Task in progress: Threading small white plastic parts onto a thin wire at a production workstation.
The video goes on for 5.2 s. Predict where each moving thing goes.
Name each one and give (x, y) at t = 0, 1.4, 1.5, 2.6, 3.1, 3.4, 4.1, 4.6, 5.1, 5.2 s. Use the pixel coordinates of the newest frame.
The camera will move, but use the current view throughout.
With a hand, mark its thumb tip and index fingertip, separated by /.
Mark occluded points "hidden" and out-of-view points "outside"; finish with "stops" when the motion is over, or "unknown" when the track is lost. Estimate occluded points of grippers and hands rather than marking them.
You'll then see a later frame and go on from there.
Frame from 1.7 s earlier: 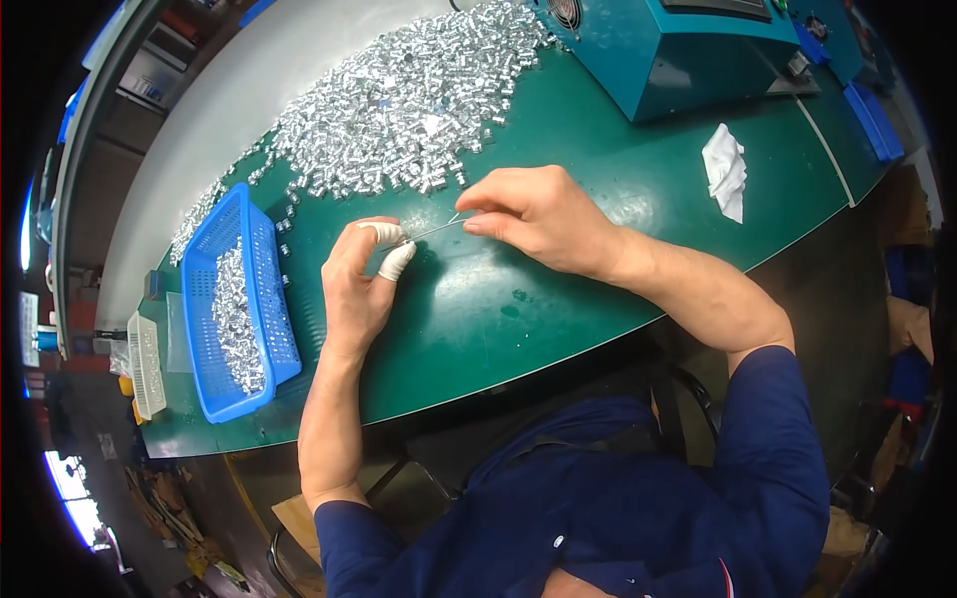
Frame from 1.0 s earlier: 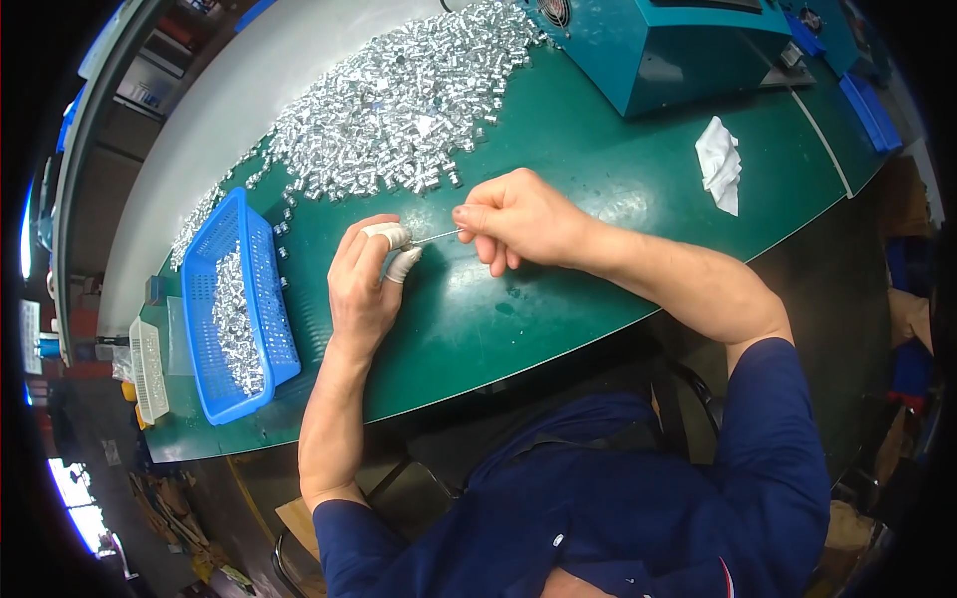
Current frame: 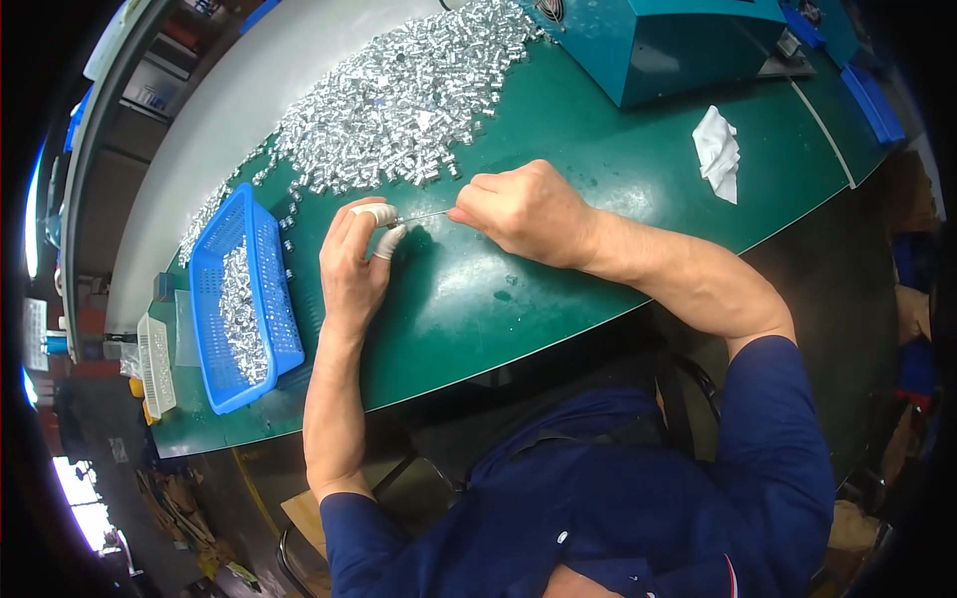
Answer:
thin metal wire with looped handle: (429, 215) (437, 221) (434, 227) (440, 166) (423, 196) (417, 193) (414, 220) (420, 211) stops
small silver cylindrical part: (399, 220) (404, 231) (401, 231) (346, 215) hidden hidden hidden hidden hidden hidden
small silver cylindrical part: hidden hidden hidden hidden hidden hidden hidden (370, 204) (361, 222) (361, 222)
left hand: (399, 230)/(388, 218) (404, 236)/(395, 225) (400, 236)/(392, 226) (346, 226)/(338, 213) (380, 275)/(376, 259) (356, 300)/(353, 286) (354, 214)/(347, 193) (371, 211)/(364, 200) (347, 220)/(357, 208) (348, 220)/(359, 207)
right hand: (455, 219)/(478, 212) (457, 206)/(468, 225) (455, 215)/(467, 238) (475, 156)/(483, 184) (466, 185)/(476, 206) (463, 187)/(472, 206) (456, 208)/(469, 226) (459, 200)/(469, 217) stops

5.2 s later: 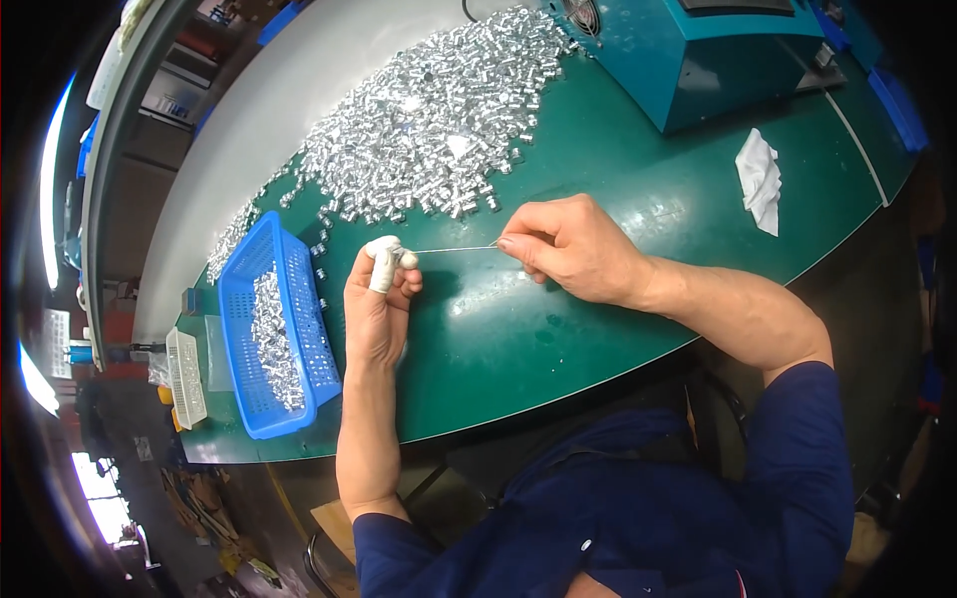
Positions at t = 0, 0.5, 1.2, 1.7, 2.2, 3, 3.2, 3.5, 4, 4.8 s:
thin metal wire with looped handle: (458, 248) (459, 256) (457, 257) (459, 255) (466, 247) (487, 258) (473, 262) (481, 262) (488, 254) (483, 264)
small silver cylindrical part: (398, 254) (400, 260) (402, 265) (403, 266) (409, 262) (454, 274) (439, 266) (450, 269) (460, 261) (456, 276)
left hand: (385, 253)/(395, 238) (383, 258)/(403, 241) (383, 258)/(405, 242) (383, 259)/(406, 243) (397, 263)/(409, 241) (450, 285)/(447, 266) (439, 272)/(437, 255) (446, 276)/(448, 261) (457, 267)/(460, 255) (452, 286)/(453, 272)

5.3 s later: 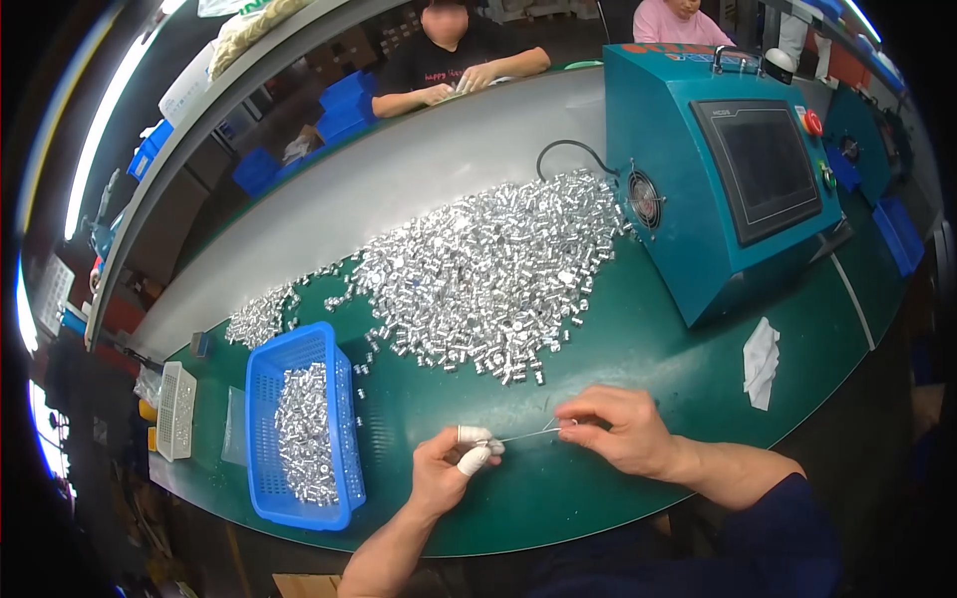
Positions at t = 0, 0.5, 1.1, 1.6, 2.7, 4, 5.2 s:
right hand: (566, 430)/(561, 409) (556, 421)/(554, 428) (553, 409)/(551, 426) (549, 433)/(548, 429) (562, 432)/(555, 421) (556, 448)/(553, 444) (551, 420)/(546, 442)

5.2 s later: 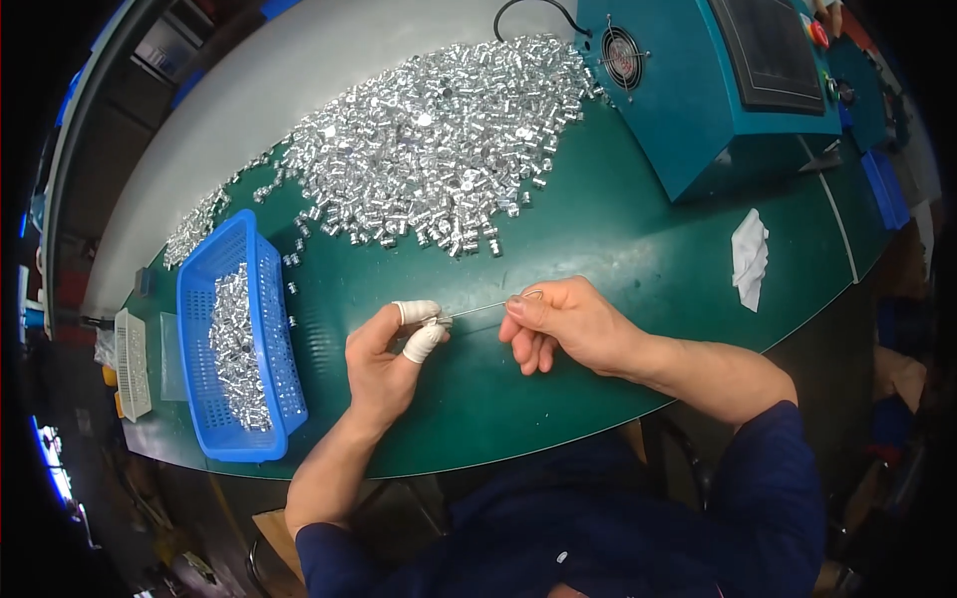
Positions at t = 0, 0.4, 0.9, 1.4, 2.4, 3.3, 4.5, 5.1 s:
thin metal wire with looped handle: (483, 308) (488, 328) (491, 333) (487, 323) stops
small silver cylindrical part: (440, 318) (450, 335) stops
left hand: (437, 328)/(433, 313) (444, 343)/(442, 325) stops
right hand: (510, 305)/(506, 333) (524, 325)/(523, 317) (520, 333)/(518, 313) (517, 327)/(509, 320) (516, 323)/(514, 321) (513, 313)/(515, 332) (515, 330)/(514, 317) (515, 320)/(517, 310)

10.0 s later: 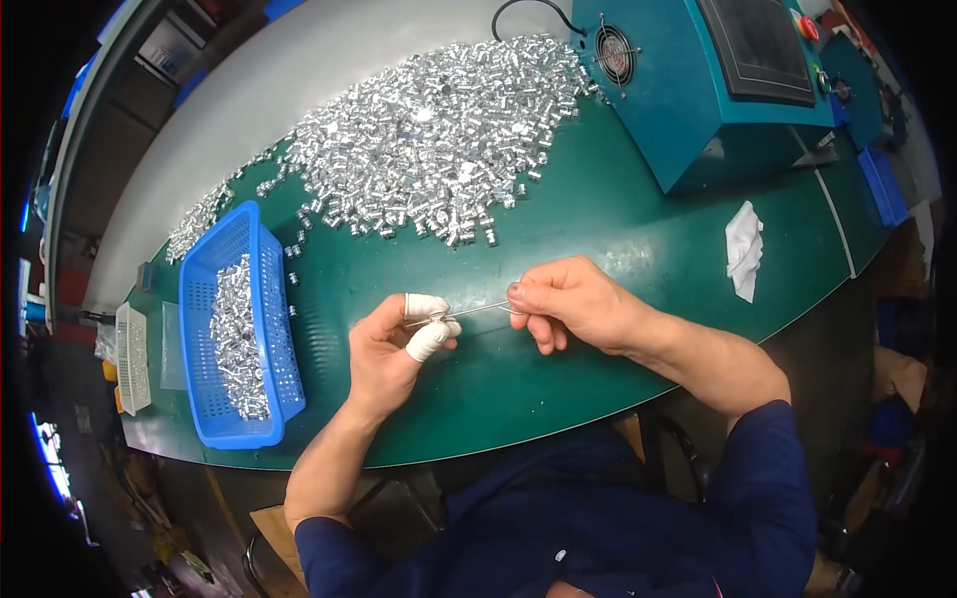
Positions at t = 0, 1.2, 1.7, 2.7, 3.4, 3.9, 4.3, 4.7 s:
small silver cylindrical part: (443, 317) (434, 325) (441, 322) (406, 303) (417, 303) (418, 299) (448, 318) (456, 309)
left hand: (440, 323)/(439, 304) (433, 331)/(433, 310) (439, 335)/(435, 312) (421, 316)/(404, 293) (429, 311)/(413, 294) (420, 312)/(411, 294) (444, 327)/(434, 316) (455, 324)/(446, 316)
right hand: (513, 304)/(517, 317) (510, 328)/(504, 305) (511, 313)/(511, 329) (527, 308)/(531, 307) (521, 323)/(530, 325) (524, 316)/(528, 311) (520, 305)/(518, 302) (513, 291)/(511, 300)

